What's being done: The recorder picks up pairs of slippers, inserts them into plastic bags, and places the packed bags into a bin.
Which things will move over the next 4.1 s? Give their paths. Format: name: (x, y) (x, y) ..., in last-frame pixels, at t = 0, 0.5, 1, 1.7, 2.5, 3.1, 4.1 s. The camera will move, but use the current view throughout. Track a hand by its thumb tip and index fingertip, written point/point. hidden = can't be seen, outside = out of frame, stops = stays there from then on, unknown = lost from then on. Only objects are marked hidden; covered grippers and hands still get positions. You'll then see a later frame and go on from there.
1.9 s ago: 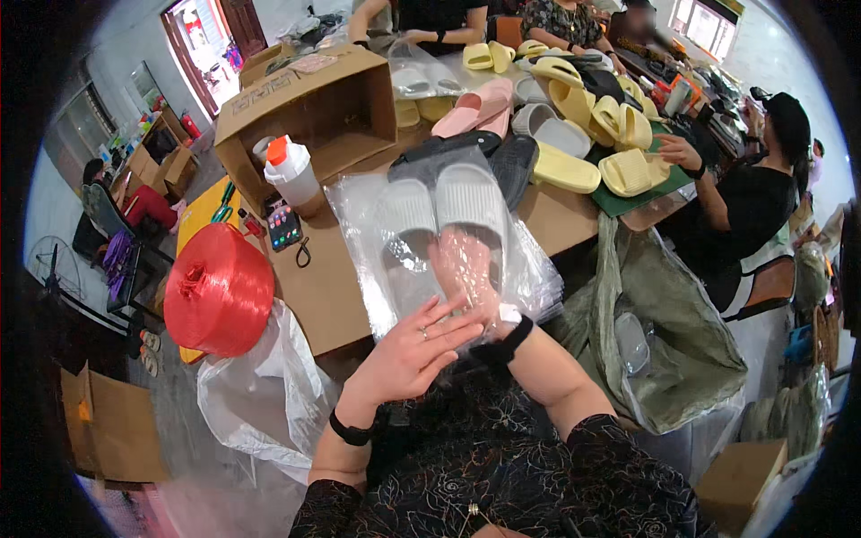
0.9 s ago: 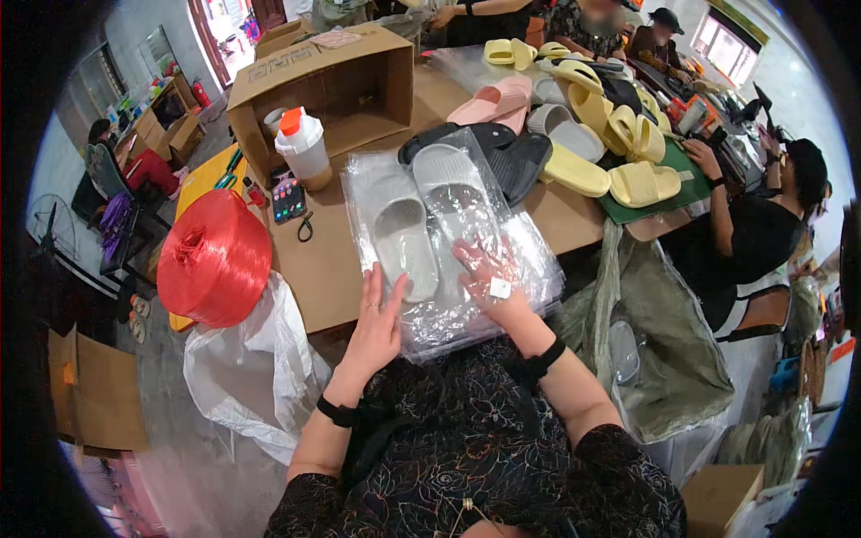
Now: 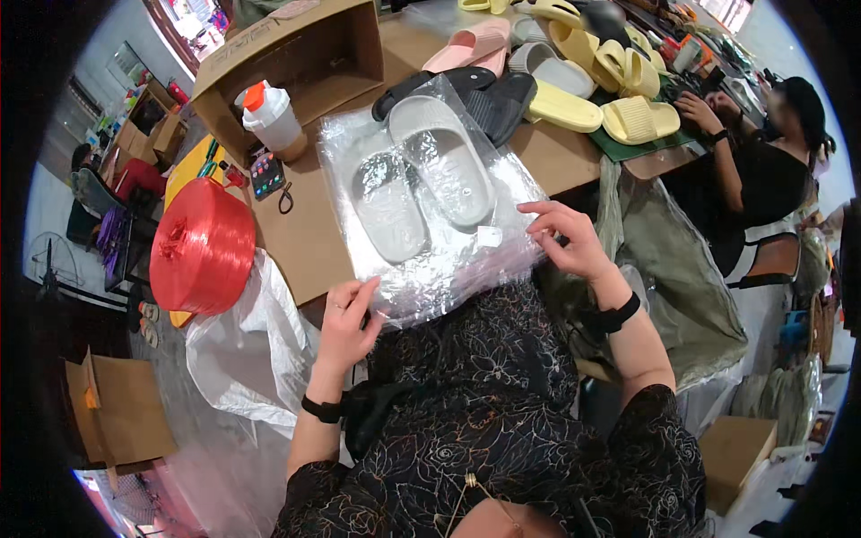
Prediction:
pair of light grey slippers: (420, 182) (419, 185) (420, 188) (416, 173) (408, 173) (409, 181) (611, 288)
clear plastic bag: (428, 208) (424, 195) (418, 188) (420, 178) (412, 179) (410, 184) (610, 290)
left hand: (377, 311)/(378, 283) (360, 287)/(367, 293) (375, 292)/(379, 283) (428, 274)/(423, 235) (431, 278)/(425, 239) (400, 239)/(382, 204) (402, 235)/(375, 204)
right hand: (537, 235)/(535, 234) (527, 200)/(524, 209) (521, 185)/(528, 198) (438, 269)/(431, 226) (399, 193)/(434, 175) (409, 179)/(421, 177) (618, 297)/(618, 303)

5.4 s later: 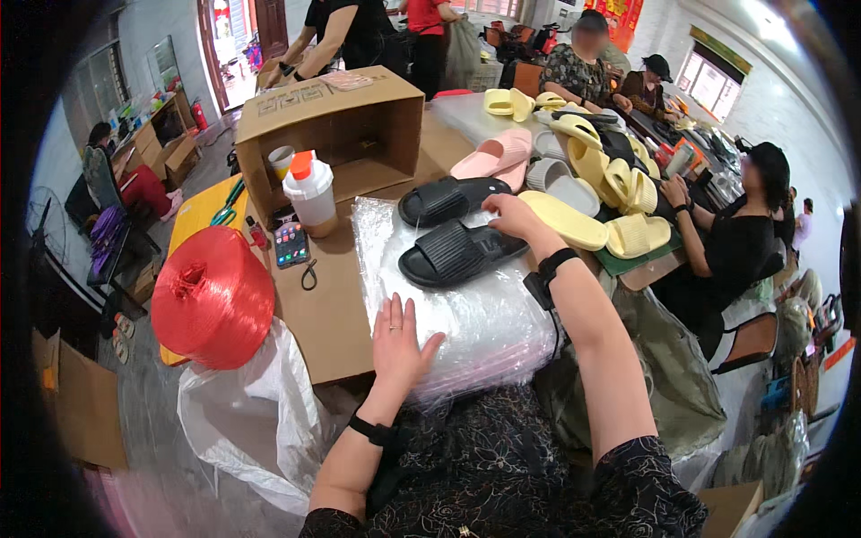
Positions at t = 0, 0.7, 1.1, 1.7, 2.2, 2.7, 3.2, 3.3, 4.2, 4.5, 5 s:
pair of black slippers: (460, 229) (482, 194) (470, 271) (459, 289) (526, 289) (600, 348) (565, 363) (558, 371) (490, 349) (465, 296) (457, 271)
clear plastic bag: (451, 296) (451, 296) (451, 296) (451, 296) (451, 296) (451, 296) (447, 287) (448, 285) (467, 289) (470, 296) (457, 295)
left hand: (439, 336)/(406, 301) (443, 338)/(410, 304) (434, 336)/(406, 302) (430, 339)/(402, 307) (446, 353)/(416, 303) (464, 360)/(463, 312) (446, 345)/(439, 304) (445, 344)/(440, 314) (483, 343)/(494, 321) (487, 347)/(497, 323) (429, 348)/(426, 304)
right hand: (486, 226)/(480, 211) (495, 195)/(504, 177) (483, 262)/(496, 249) (454, 288)/(463, 268) (532, 283)/(540, 284) (612, 347)/(609, 335) (576, 366)/(581, 353) (569, 375)/(576, 357) (496, 347)/(506, 343) (465, 295)/(473, 288) (456, 283)/(470, 259)

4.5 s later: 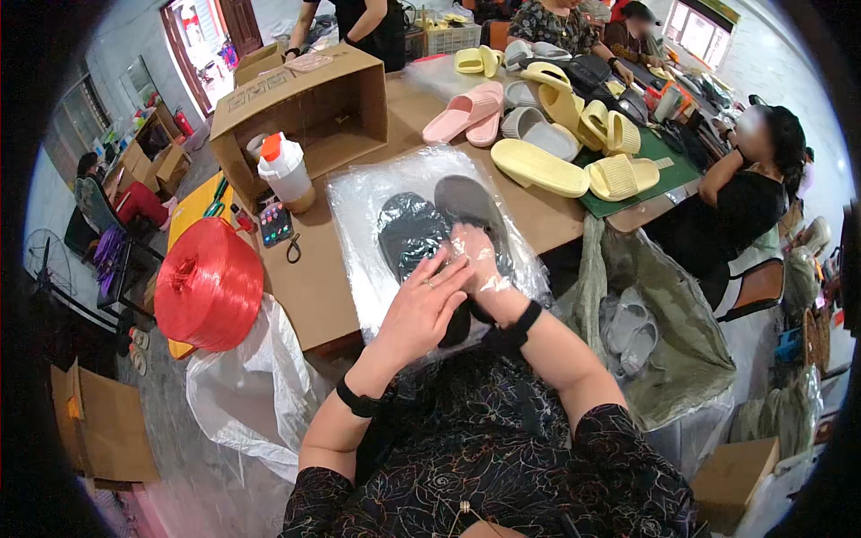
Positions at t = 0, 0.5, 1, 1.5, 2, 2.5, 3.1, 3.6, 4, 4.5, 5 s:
pair of black slippers: (444, 249) (430, 223) stops
clear plastic bag: (433, 242) (429, 246) (434, 247) (432, 247) (429, 232) (429, 229) (429, 232) (427, 232) (425, 238) (414, 236) (428, 234)
left hand: (460, 294)/(470, 269) (408, 302)/(399, 257) (365, 321)/(363, 285) (386, 335)/(391, 329) (368, 289)/(371, 299) (379, 277)/(374, 295) (417, 287)/(405, 256) (416, 282)/(407, 254) (434, 288)/(419, 259) (420, 286)/(403, 259) (417, 292)/(404, 264)
right hand: (445, 248)/(453, 241) (432, 236)/(444, 211) (539, 279)/(531, 253) (532, 291)/(528, 284) (526, 257)/(525, 264) (460, 278)/(465, 246) (444, 294)/(443, 260) (505, 259)/(517, 226) (433, 301)/(432, 266) (492, 260)/(502, 225) (461, 284)/(466, 251)

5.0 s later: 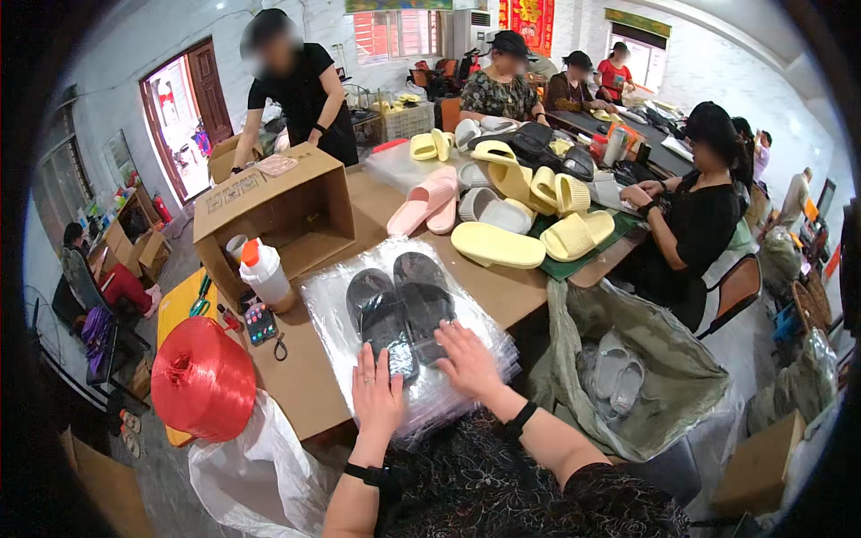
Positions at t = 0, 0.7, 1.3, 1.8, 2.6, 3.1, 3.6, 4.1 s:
pair of black slippers: (402, 312) (398, 312) (400, 315) (582, 296) (600, 363) stops
clear plastic bag: (401, 323) (395, 325) (399, 324) (580, 313) (599, 368) stops
pair of yellow slippers: (498, 246) (498, 246) (498, 246) (498, 246) (498, 246) (497, 207) (441, 209) (402, 183)
left hand: (398, 376)/(382, 353) (400, 373)/(383, 348) (408, 373)/(357, 349) (415, 390)/(357, 349) (411, 386)/(360, 350) (418, 387)/(364, 351) (421, 387)/(366, 351) unknown
right hand: (437, 364)/(438, 333) (392, 314)/(418, 301) (403, 298)/(413, 302) (581, 298)/(580, 307) (557, 275)/(560, 277) (526, 200)/(526, 206) (520, 190)/(501, 202) (512, 199)/(476, 202)

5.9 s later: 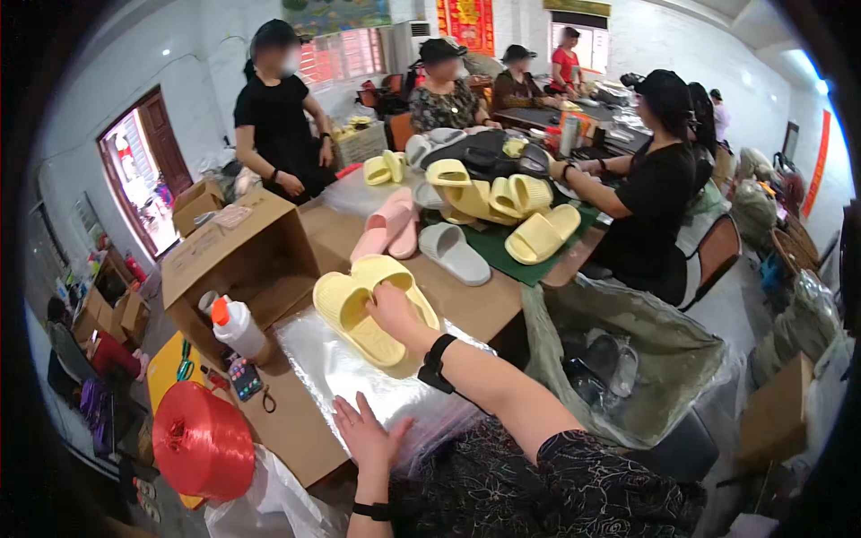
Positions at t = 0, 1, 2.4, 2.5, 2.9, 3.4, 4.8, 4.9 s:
pair of yellow slippers: (375, 309) (460, 325) (528, 352) (525, 353) (520, 357) (524, 353) (500, 397) (478, 417)
left hand: (411, 419)/(354, 396) (413, 424)/(356, 397) (402, 415)/(398, 394) (399, 414)/(396, 395) (390, 389)/(385, 388) (399, 407)/(392, 391) (385, 392)/(391, 386) (386, 389)/(392, 382)
right hand: (367, 301)/(377, 299) (460, 324)/(474, 328) (537, 358)/(536, 352) (534, 360)/(535, 354) (528, 364)/(529, 360) (531, 362)/(534, 356) (522, 411)/(521, 400) (495, 429)/(498, 417)

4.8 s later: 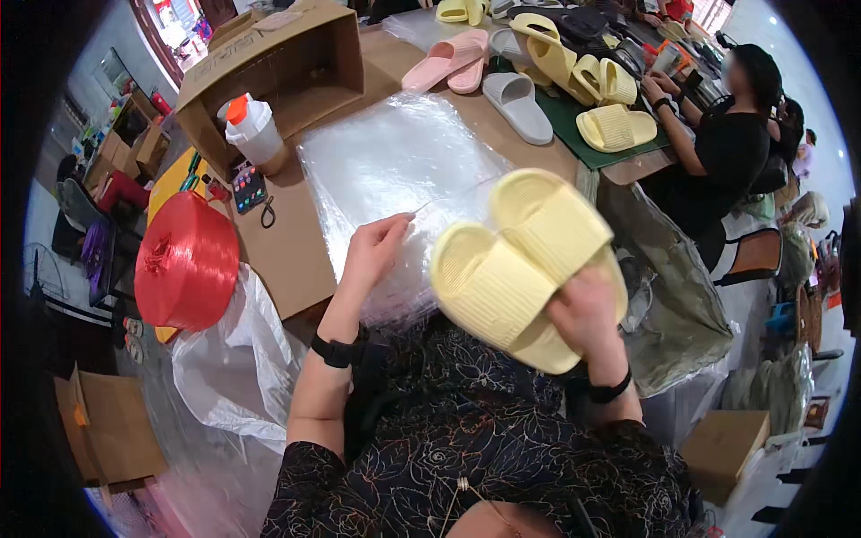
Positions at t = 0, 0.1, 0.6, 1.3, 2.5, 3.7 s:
pair of yellow slippers: (527, 269) (496, 283) (457, 245) (401, 164) (408, 169) (408, 168)
left hand: (402, 225)/(409, 221) (404, 222)/(412, 216) (438, 259)/(449, 230) (400, 281)/(398, 245) (341, 250)/(350, 253) (408, 246)/(387, 206)
right hand: (547, 293)/(550, 281) (511, 303)/(518, 291) (461, 250)/(471, 245) (400, 191)/(412, 174) (522, 194)/(517, 203) (431, 222)/(439, 184)

